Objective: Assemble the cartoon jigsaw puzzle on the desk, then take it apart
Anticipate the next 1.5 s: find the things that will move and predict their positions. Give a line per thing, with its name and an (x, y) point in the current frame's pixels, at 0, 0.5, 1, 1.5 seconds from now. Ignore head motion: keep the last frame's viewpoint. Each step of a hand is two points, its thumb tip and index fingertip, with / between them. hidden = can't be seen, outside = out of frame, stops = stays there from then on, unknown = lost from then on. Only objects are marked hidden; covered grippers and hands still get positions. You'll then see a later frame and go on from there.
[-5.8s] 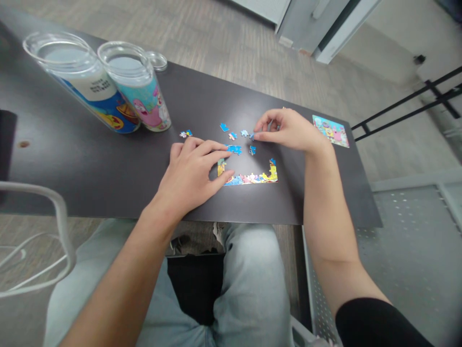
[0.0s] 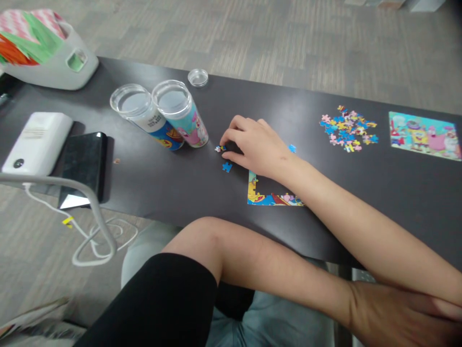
white and blue puzzle piece: (220, 149) (229, 157) (307, 139) (300, 151)
right hand: (222, 155)/(220, 149) (226, 162)/(229, 156) (300, 141)/(304, 140) (288, 150)/(303, 147)

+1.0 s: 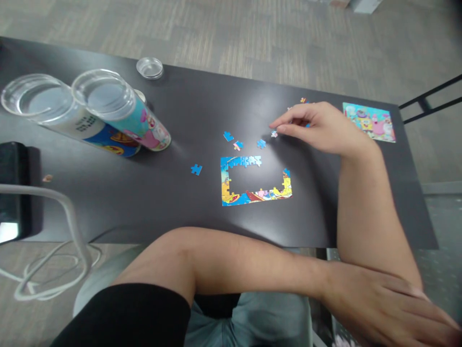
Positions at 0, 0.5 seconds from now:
white and blue puzzle piece: (274, 134) (269, 146)
left hand: (403, 346)/outside (397, 333)/outside
right hand: (269, 136)/(273, 135) (259, 146)/(273, 142)

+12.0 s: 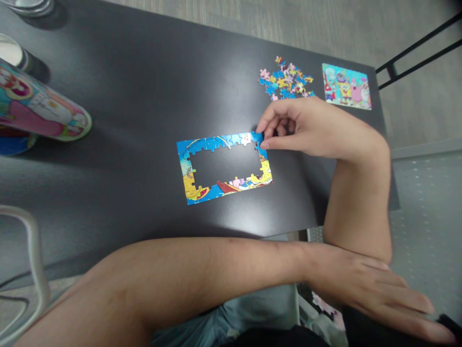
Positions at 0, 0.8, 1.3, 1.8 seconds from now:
left hand: (357, 282)/(424, 325) (324, 266)/(347, 260) (369, 297)/(439, 346) (379, 301)/(431, 342)

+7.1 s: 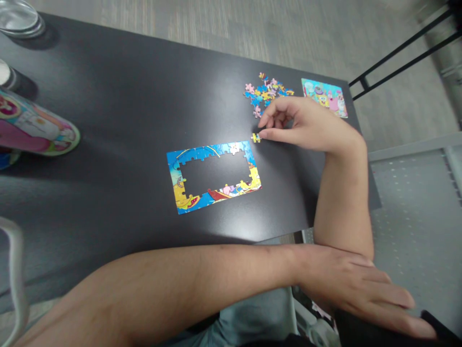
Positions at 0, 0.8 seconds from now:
yellow puzzle piece: (256, 138) (241, 170)
left hand: (341, 270)/(367, 268) (371, 296)/(422, 335)
right hand: (253, 145)/(262, 132) (243, 173)/(238, 164)

